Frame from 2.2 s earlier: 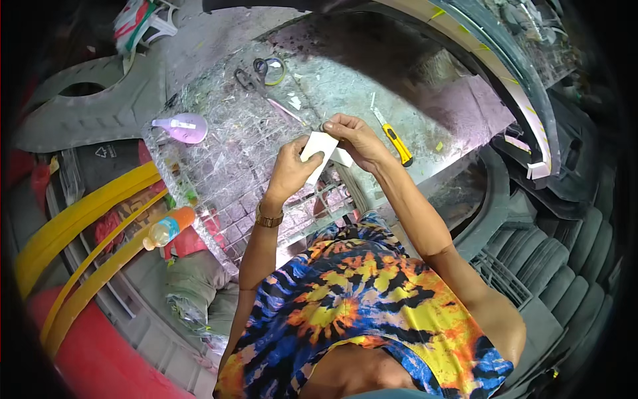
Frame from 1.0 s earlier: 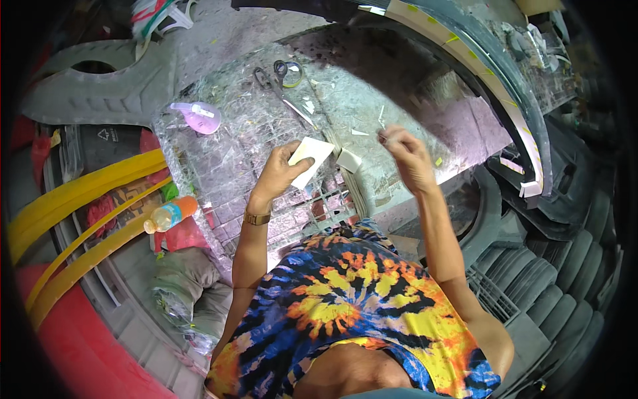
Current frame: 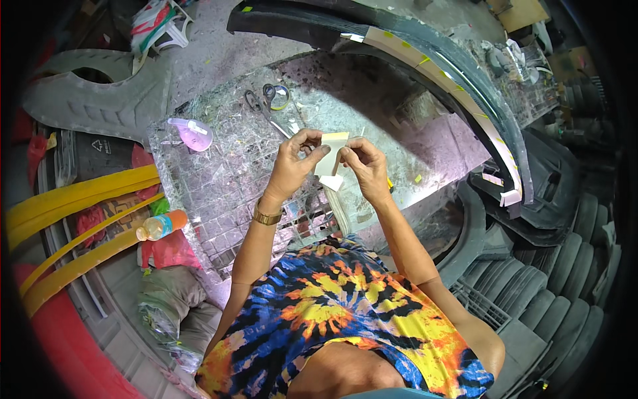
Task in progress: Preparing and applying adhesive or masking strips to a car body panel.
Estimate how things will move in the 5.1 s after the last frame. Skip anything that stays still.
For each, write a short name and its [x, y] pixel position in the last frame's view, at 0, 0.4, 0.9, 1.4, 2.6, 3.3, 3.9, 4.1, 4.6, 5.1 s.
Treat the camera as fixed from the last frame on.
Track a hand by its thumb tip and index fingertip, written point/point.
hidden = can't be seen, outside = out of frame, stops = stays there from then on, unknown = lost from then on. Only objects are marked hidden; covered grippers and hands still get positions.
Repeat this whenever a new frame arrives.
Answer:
oblong white cardboard piece with yellow tape: [331, 153] [342, 156] [348, 168] [359, 166] [355, 192] [360, 222] [349, 254] [350, 255] [348, 257] [351, 253]
left hand: [328, 151]/[326, 137] [325, 158]/[334, 151] [335, 177]/[342, 166] [331, 183]/[338, 175] [349, 192]/[353, 188] [352, 227]/[357, 214] [342, 259]/[352, 248] [341, 258]/[350, 247] [347, 260]/[351, 252] [346, 257]/[351, 250]
right hand: [343, 150]/[340, 150] [356, 156]/[358, 149] [361, 171]/[362, 164] [372, 184]/[370, 178] [361, 187]/[363, 191] [373, 215]/[372, 222] [358, 258]/[358, 252] [358, 258]/[359, 255] [355, 259]/[360, 260] [355, 255]/[355, 257]

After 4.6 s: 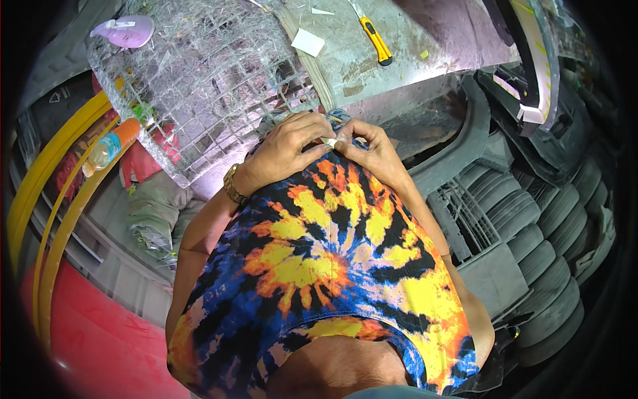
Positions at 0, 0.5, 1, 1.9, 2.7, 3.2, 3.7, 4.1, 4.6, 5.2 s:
oblong white cardboard piece with yellow tape: [329, 143] [331, 138] [341, 118] [298, 25] outside outside outside outside outside outside
left hand: [326, 148]/[332, 136] [327, 142]/[333, 134] [337, 129]/[344, 95] [283, 7]/outside outside outside outside outside outside outside
right hand: [338, 145]/[345, 147] [338, 139]/[339, 142] [359, 107]/[358, 111] [321, 5]/[322, 8] outside outside outside outside outside outside

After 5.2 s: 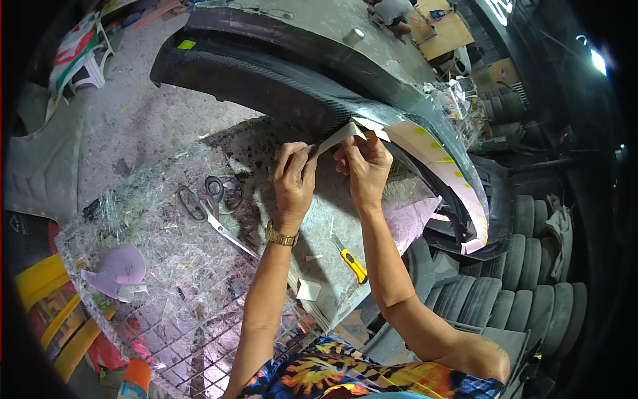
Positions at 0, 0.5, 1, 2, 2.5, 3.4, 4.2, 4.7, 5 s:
oblong white cardboard piece with yellow tape: [338, 138] [299, 248] [311, 286] [359, 295] stops
plastic bottle of amber liquid with blue label: [135, 384] [135, 384] [135, 384] [135, 384] [153, 372] [328, 332] [349, 329] [317, 323] [334, 337]
small yellowish bottle cap: outside outside outside outside [143, 385] [389, 337] [513, 359] [470, 276] [406, 300]
left hand: [314, 154]/[313, 147] [292, 269]/[290, 265] [290, 301]/[291, 295] [148, 391]/outside [165, 361]/[127, 365] [318, 342]/[310, 319] [347, 335]/[338, 309] [322, 332]/[305, 307] [331, 337]/[323, 320]
right hand: [346, 137]/[346, 143] [316, 240]/[323, 246] [336, 285]/[328, 288] [350, 300]/[353, 303] [353, 311]/[353, 308] [381, 317]/[372, 308] [400, 331]/[396, 319] [415, 257]/[416, 247] [363, 281]/[363, 279]

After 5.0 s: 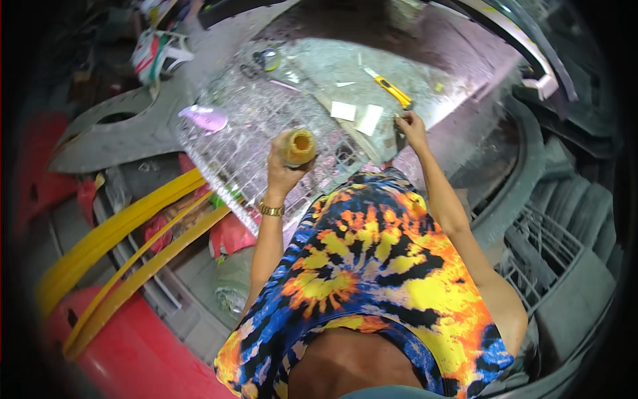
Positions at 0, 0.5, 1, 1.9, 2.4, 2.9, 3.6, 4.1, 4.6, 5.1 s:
plastic bottle of amber liquid with blue label: [298, 149] [281, 142] [276, 142] [252, 136] [204, 141] [184, 152] [180, 163] [189, 156] [200, 153] [249, 181]
small yellowish bottle cap: [398, 120] [389, 116] [380, 111] stops
left hand: [315, 157]/[292, 131] [285, 155]/[266, 125] [275, 158]/[266, 123] [257, 155]/[254, 114] [204, 162]/[201, 117] [182, 173]/[178, 128] [178, 185]/[171, 140] [195, 181]/[176, 139] [218, 159]/[186, 150] [261, 180]/[231, 178]
right hand: [397, 117]/[400, 115] [401, 103]/[401, 104] [392, 108]/[392, 110] [348, 120]/[341, 101] [269, 149]/[253, 113] [252, 158]/[233, 123] [244, 168]/[223, 130] [241, 166]/[219, 127] [269, 127]/[258, 115] [289, 18]/outside

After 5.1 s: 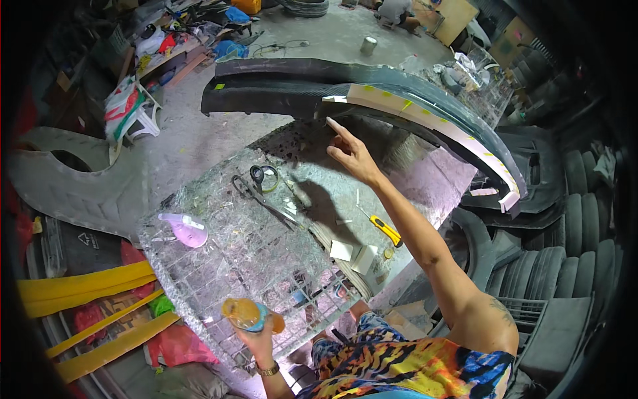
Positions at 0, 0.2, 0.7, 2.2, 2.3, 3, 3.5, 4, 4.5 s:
plastic bottle of amber liquid with blue label: [250, 315] [269, 307] [264, 298] [240, 307] [221, 314] [269, 291] [283, 279] [298, 266] [296, 263]
small yellowish bottle cap: [388, 253] [388, 253] [388, 253] [388, 253] [388, 253] [376, 245] [307, 254] [303, 263] [301, 264]
left hand: [267, 316]/[229, 308] [288, 311]/[254, 298] [288, 306]/[256, 290] [229, 324]/[224, 305] [215, 333]/[217, 319] [283, 296]/[263, 283] unknown
right hand: [330, 152]/[330, 121] [329, 141]/[329, 108] [321, 138]/[330, 102] [343, 145]/[336, 118] [342, 142]/[336, 118] [379, 250]/[379, 231] [313, 250]/[308, 237] [315, 259]/[310, 238] [316, 254]/[310, 237]

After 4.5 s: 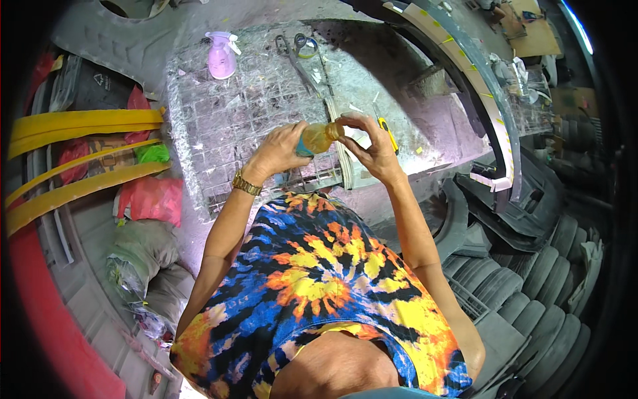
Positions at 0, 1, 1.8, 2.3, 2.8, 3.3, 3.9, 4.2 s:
plastic bottle of amber liquid with blue label: [314, 140] [146, 131] [179, 136] [183, 152] [172, 148] stops
small yellowish bottle cap: [339, 131] [134, 122] [161, 138] [158, 155] [152, 152] stops
left hand: [308, 160]/[306, 123] [190, 110]/[163, 108] [191, 137]/[177, 133] [220, 98]/[211, 87] [186, 129]/[174, 123] [173, 157]/[158, 156] [159, 187]/[148, 188] [176, 205]/[168, 203]
right hand: [341, 138]/[344, 116] [311, 141]/[312, 113] [331, 160]/[330, 145] [319, 152]/[319, 139] [353, 152]/[358, 140] [373, 165]/[381, 153] [377, 169]/[380, 161] [371, 169]/[373, 167]

